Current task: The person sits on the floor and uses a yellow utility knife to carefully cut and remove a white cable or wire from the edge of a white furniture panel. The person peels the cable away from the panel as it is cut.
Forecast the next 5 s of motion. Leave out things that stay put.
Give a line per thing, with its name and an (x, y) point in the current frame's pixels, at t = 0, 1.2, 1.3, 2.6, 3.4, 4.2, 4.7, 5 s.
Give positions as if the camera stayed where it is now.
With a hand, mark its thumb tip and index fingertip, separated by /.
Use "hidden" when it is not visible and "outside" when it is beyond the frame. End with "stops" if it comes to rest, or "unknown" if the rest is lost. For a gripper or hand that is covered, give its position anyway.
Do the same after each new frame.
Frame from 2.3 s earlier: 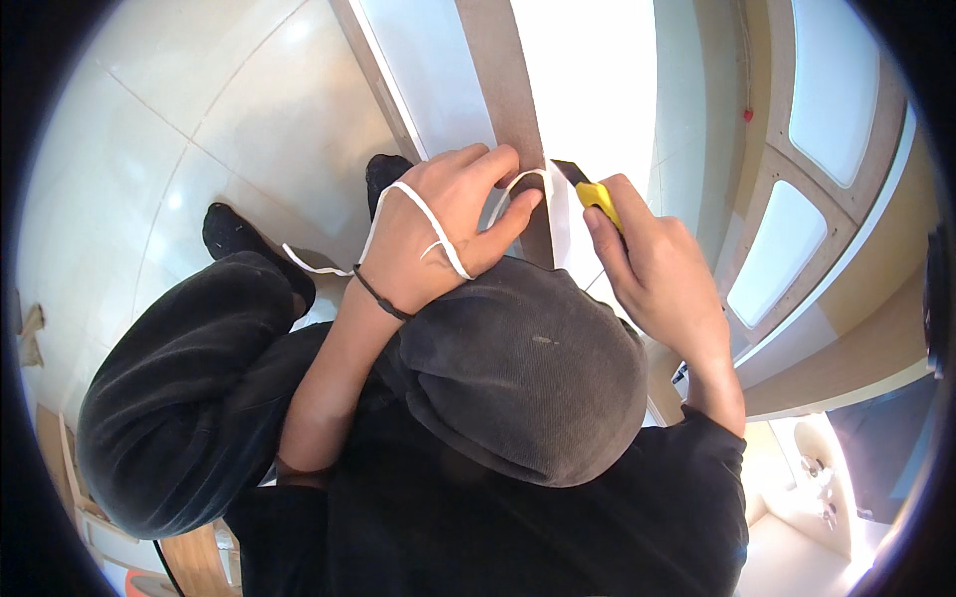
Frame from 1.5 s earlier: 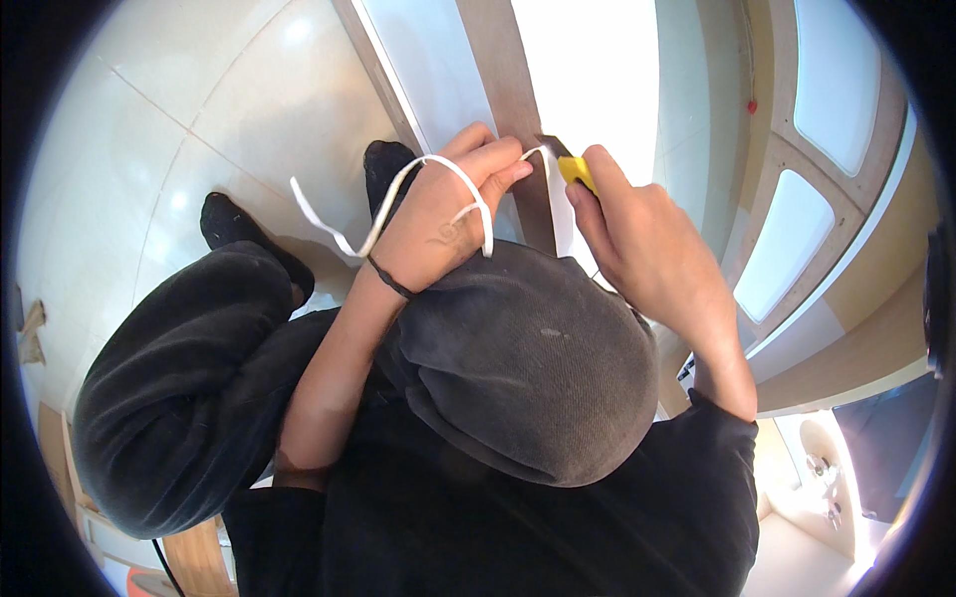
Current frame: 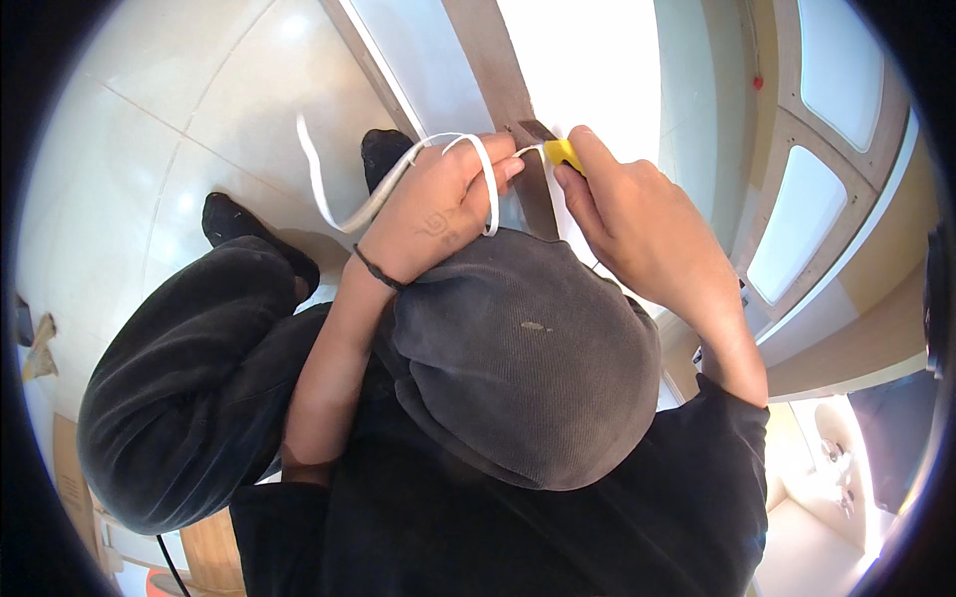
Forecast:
yellow utility knife: (560, 152) (566, 181) (565, 183) (561, 187) (627, 234) (612, 246) (572, 187) (560, 163)
long white edging strip: (445, 137) (438, 150) (438, 150) (442, 157) (471, 124) (467, 173) (388, 117) (363, 101)
wood-framed furniture panel: (445, 72) (445, 72) (445, 72) (445, 72) (452, 59) (438, 46) (402, 21) (389, 4)
left hand: (515, 169)/(497, 180) (523, 175)/(511, 167) (522, 176)/(508, 169) (522, 215)/(493, 213) (562, 180)/(509, 140) (536, 176)/(522, 186) (478, 112)/(475, 128) (468, 92)/(459, 99)
right hand: (565, 178)/(585, 170) (567, 205)/(583, 197) (565, 206)/(582, 197) (564, 216)/(586, 208) (568, 223)/(610, 219) (560, 258)/(607, 242) (529, 214)/(579, 188) (518, 189)/(567, 164)

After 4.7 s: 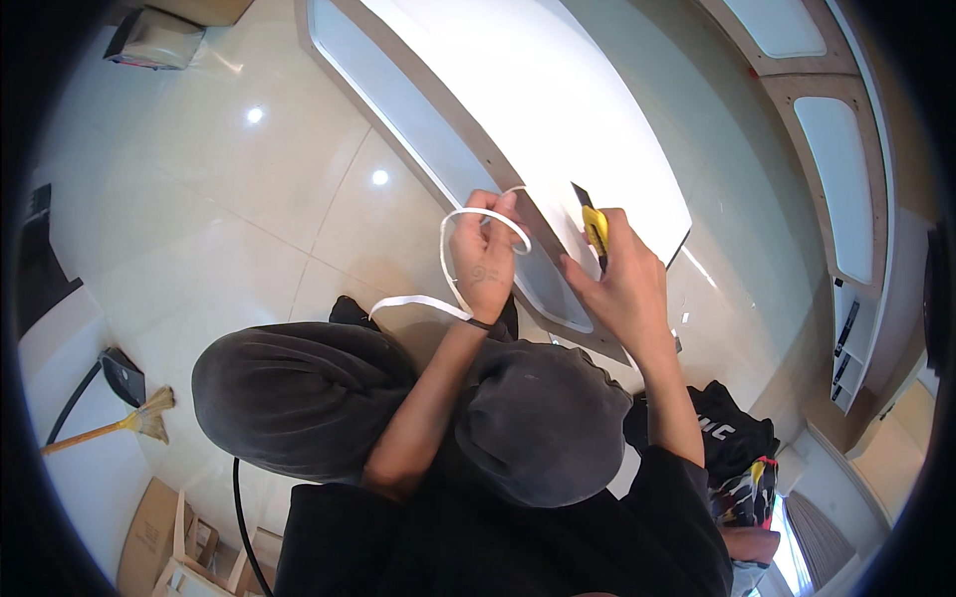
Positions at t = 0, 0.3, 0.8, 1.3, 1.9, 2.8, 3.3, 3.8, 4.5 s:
yellow utility knife: (595, 225) (574, 209) (530, 182) (539, 186) (542, 186) (544, 198) (563, 202) (576, 201) (563, 231)
long white edging strip: (451, 215) (432, 208) (431, 215) (443, 210) (451, 226) (467, 253) (453, 230) (448, 219) (423, 223)
wood-framed furniture panel: (441, 149) (428, 140) (465, 181) (465, 181) (465, 181) (465, 181) (465, 181) (459, 170) (455, 171)
left hand: (508, 195)/(515, 210) (497, 183)/(498, 192) (501, 192)/(507, 204) (507, 199)/(515, 213) (516, 217)/(510, 222) (523, 245)/(518, 248) (523, 209)/(515, 213) (516, 202)/(523, 210) (505, 208)/(514, 218)
right hand: (572, 259)/(600, 224) (551, 239)/(580, 208) (535, 195)/(555, 196) (549, 202)/(564, 193) (548, 203)/(560, 191) (548, 212)/(565, 203) (563, 220)/(572, 208) (553, 217)/(569, 198) (557, 242)/(557, 228)

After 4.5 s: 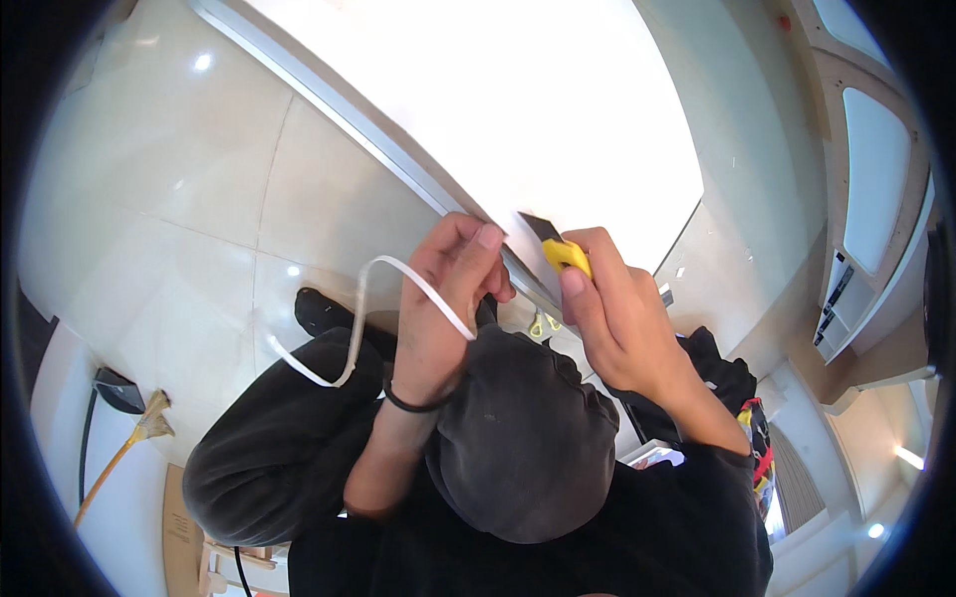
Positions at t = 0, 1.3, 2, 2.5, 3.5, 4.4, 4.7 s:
yellow utility knife: (565, 257) (557, 266) (561, 257) (543, 246) (566, 247) (573, 239) (574, 240)
long white edging strip: (372, 263) (418, 326) (416, 309) (413, 309) (435, 303) (439, 312) (443, 312)
wood-framed furniture panel: (411, 157) (402, 156) (419, 164) (416, 157) (473, 181) stops
left hand: (485, 229)/(498, 236) (492, 252)/(513, 242) (488, 251)/(511, 241) (485, 260)/(514, 246) (518, 239)/(513, 250) (521, 242)/(515, 247) (523, 242)/(520, 246)
right hand: (556, 276)/(556, 246) (564, 285)/(566, 256) (567, 281)/(581, 259) (551, 271)/(565, 244) (568, 271)/(584, 248) (574, 264)/(585, 240) (575, 265)/(590, 246)

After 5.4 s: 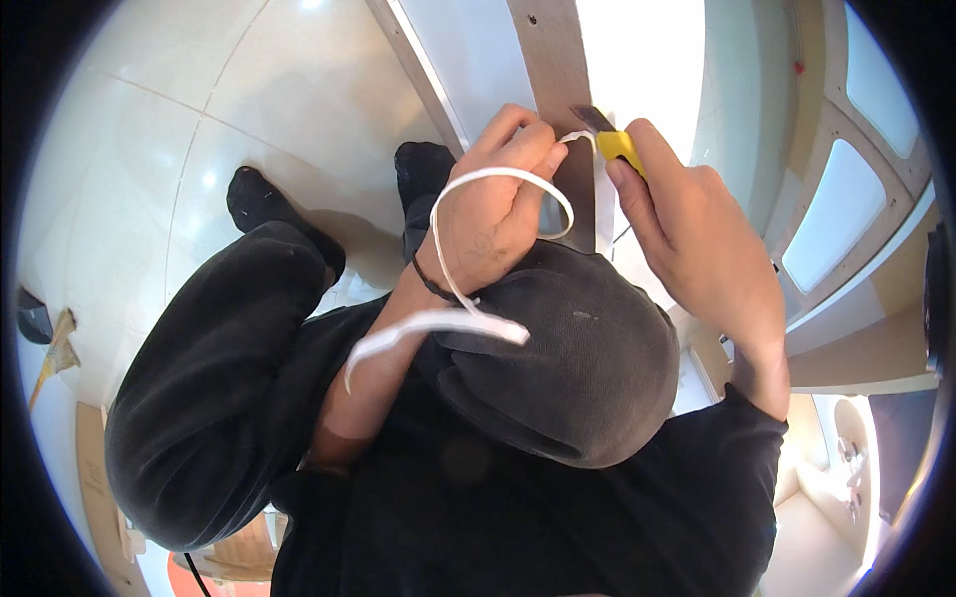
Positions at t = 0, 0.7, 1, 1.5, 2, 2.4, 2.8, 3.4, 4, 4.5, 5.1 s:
yellow utility knife: (615, 146) (612, 157) (634, 178) (616, 167) (613, 171) (623, 186) (626, 198) (644, 200) (623, 199) stops
long white edging strip: (438, 203) (423, 205) (421, 202) (417, 177) (414, 178) (409, 182) (398, 179) (440, 178) (453, 196) (441, 194) (438, 196)
left hand: (556, 150)/(543, 160) (546, 167)/(554, 166) (543, 171)/(551, 167) (526, 172)/(548, 160) (521, 171)/(550, 162) (517, 175)/(552, 172) (509, 176)/(546, 176) (573, 187)/(553, 171) (565, 179)/(550, 179) (556, 188)/(545, 191) (552, 196)/(542, 194)
right hand: (615, 179)/(634, 168) (612, 178)/(630, 171) (629, 196)/(647, 191) (619, 193)/(638, 190) (614, 194)/(639, 193) (619, 204)/(641, 204) (623, 217)/(644, 218) (631, 228)/(651, 222) (617, 222)/(639, 220) (615, 229)/(636, 227) (613, 228)/(632, 226)

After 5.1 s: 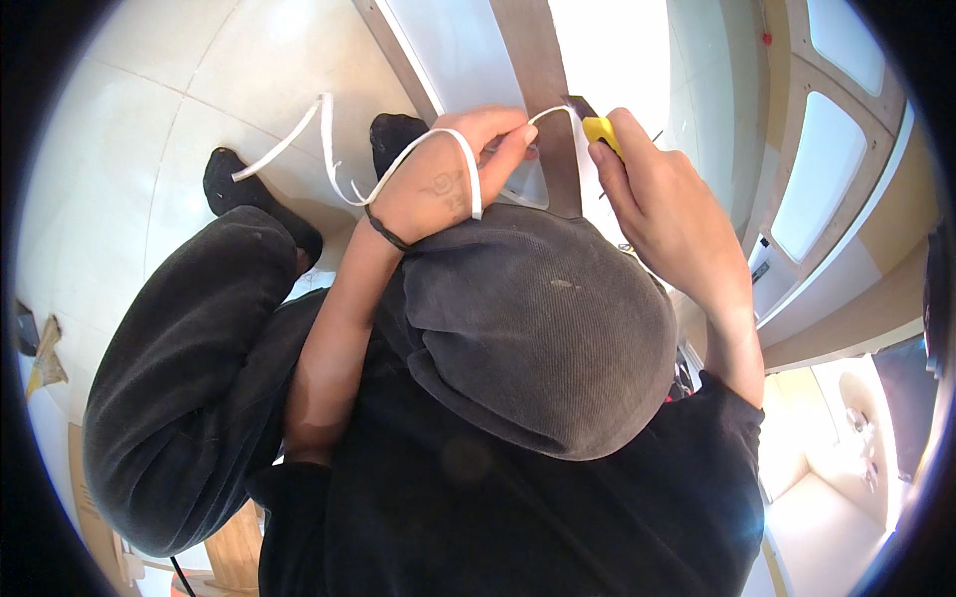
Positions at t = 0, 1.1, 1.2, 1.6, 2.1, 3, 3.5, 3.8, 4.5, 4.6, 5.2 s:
yellow utility knife: (599, 131) (587, 131) (597, 144) (588, 137) (612, 151) (590, 142) (611, 164) (589, 169) (573, 176) (572, 177) (587, 165)
long white edging strip: (414, 143) (414, 150) (415, 152) (413, 151) (411, 146) (437, 162) (376, 77) (366, 79) (387, 122) (373, 131) (413, 186)
wood-framed furniture panel: (471, 57) (471, 57) (471, 57) (471, 57) (471, 57) (471, 57) outside outside outside outside outside
left hand: (530, 132)/(520, 138) (526, 142)/(524, 150) (526, 141)/(524, 147) (524, 151)/(527, 152) (528, 162)/(519, 150) (542, 145)/(532, 156) (508, 35)/(486, 21) (482, 7)/(476, 9) (469, 31)/(431, 2) (465, 51)/(429, 12) (535, 153)/(535, 144)
right hand: (596, 152)/(616, 155) (587, 154)/(608, 152) (596, 163)/(617, 160) (590, 160)/(611, 157) (604, 170)/(621, 163) (588, 157)/(599, 147) (567, 164)/(596, 147) (549, 173)/(580, 155) (544, 182)/(571, 159) (544, 183)/(571, 158) (585, 177)/(588, 154)

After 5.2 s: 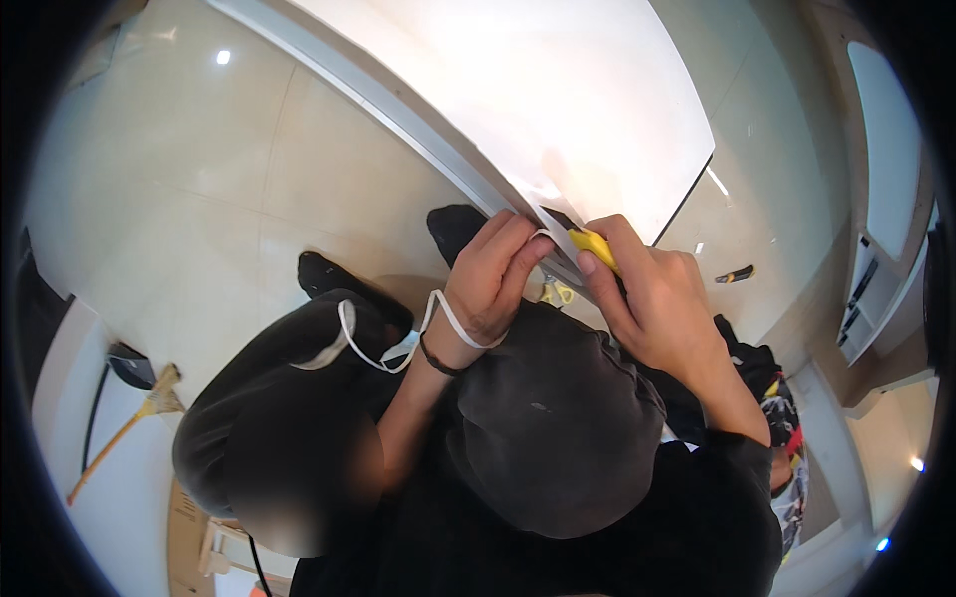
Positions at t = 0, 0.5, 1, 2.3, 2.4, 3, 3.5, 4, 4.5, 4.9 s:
yellow utility knife: (590, 245) (599, 237) (605, 223) (594, 215) (594, 215) (601, 221) (593, 224) (593, 225) (604, 222) (602, 221)
long white edging strip: (435, 294) (468, 279) (476, 272) (480, 266) (479, 265) (478, 265) (474, 268) (468, 274) (472, 275) (484, 271)
wood-framed furniture panel: (411, 122) (440, 166) (442, 185) stops
left hand: (542, 239)/(547, 228) (550, 240)/(560, 252) (555, 237)/(566, 254) (560, 234)/(573, 230) (559, 235)/(572, 233) (561, 234)/(572, 232) (555, 234)/(557, 240) (548, 229)/(544, 222) (560, 228)/(557, 214) (561, 229)/(567, 225)
right hand: (588, 258)/(590, 232) (596, 254)/(602, 232) (593, 241)/(603, 220) (589, 238)/(618, 228) (588, 238)/(616, 228) (596, 244)/(622, 236) (592, 245)/(622, 236) (597, 246)/(624, 236) (603, 248)/(626, 238) (602, 242)/(625, 231)

